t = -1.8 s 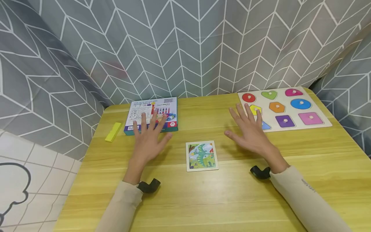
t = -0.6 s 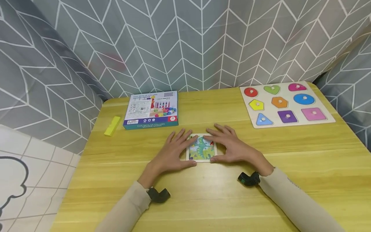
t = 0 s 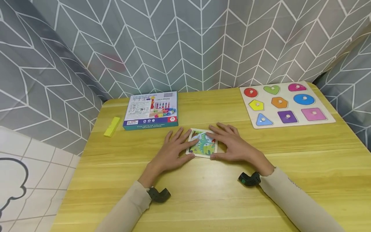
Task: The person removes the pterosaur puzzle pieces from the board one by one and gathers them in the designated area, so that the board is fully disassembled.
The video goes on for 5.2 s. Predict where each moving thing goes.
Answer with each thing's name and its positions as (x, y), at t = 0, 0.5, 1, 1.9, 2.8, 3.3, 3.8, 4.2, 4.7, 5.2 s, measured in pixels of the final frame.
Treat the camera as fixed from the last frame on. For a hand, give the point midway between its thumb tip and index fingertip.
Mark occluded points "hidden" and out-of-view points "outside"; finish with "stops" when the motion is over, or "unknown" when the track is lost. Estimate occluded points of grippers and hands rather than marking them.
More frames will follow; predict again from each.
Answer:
square wooden dinosaur puzzle board: (202, 144) (202, 142) (200, 143) (203, 143) (203, 143) (205, 144) (205, 144) (208, 141) stops
dark green and white puzzle piece: (197, 134) (198, 130) (200, 130) (207, 132) (207, 132) (208, 133) (204, 132) (200, 131) stops
pale blue and red puzzle piece: (211, 139) (210, 141) (209, 144) (211, 146) (213, 146) (215, 147) (215, 144) hidden hidden hidden
right hand: (207, 145) (207, 146) (206, 148) (204, 133) (205, 134) (207, 136) (206, 132) (204, 129) (201, 129) (198, 132)

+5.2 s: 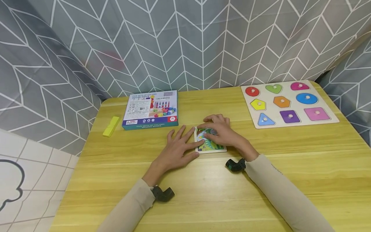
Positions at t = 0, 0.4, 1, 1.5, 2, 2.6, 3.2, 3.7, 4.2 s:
dark green and white puzzle piece: (200, 131) (200, 131) (201, 131) (208, 124) (208, 117) (207, 110) (207, 110) (207, 109) (208, 105)
right hand: (199, 132) (199, 132) (198, 132) (206, 122) (208, 115) (206, 109) (207, 108) (207, 108) (208, 103)

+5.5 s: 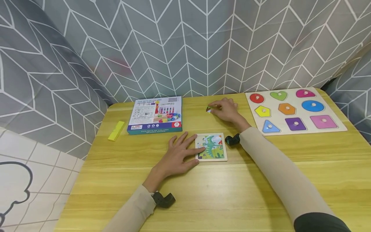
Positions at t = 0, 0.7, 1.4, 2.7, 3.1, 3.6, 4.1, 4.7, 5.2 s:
right hand: (208, 108) (206, 107) (211, 121) (205, 141) stops

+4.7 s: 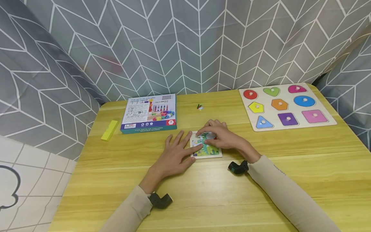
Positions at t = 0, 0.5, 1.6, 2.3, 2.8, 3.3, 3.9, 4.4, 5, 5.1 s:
teal and white puzzle piece: (203, 137) (203, 136) (204, 136) (203, 136) (204, 136) (204, 136) (204, 134) (205, 128) (212, 113) (212, 111)
right hand: (199, 140) (200, 138) (199, 138) (202, 134) (202, 135) (200, 136) (201, 135) (203, 127) (211, 112) (211, 110)

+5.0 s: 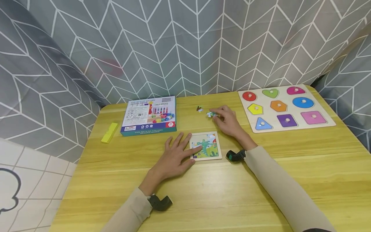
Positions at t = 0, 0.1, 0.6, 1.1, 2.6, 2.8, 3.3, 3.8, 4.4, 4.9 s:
left hand: (197, 154) (196, 154) (195, 153) (195, 153) (195, 153) (195, 153) (195, 152) (196, 151) (204, 161) (205, 162)
right hand: (210, 114) (211, 112) (212, 107) (212, 106) (213, 115) (211, 121) (206, 137) (206, 140) stops

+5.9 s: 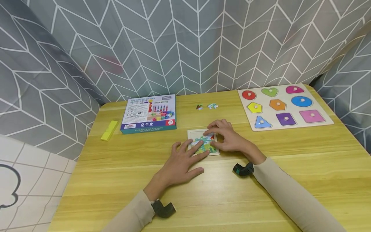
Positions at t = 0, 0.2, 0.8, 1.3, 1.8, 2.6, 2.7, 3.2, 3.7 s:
pale blue and red puzzle piece: (209, 137) (209, 136) (209, 136) (209, 136) (208, 134) (209, 134) (209, 134) (211, 128) (221, 117)
right hand: (206, 140) (206, 141) (206, 141) (206, 140) (205, 135) (206, 136) (206, 135) (209, 129) (219, 117)

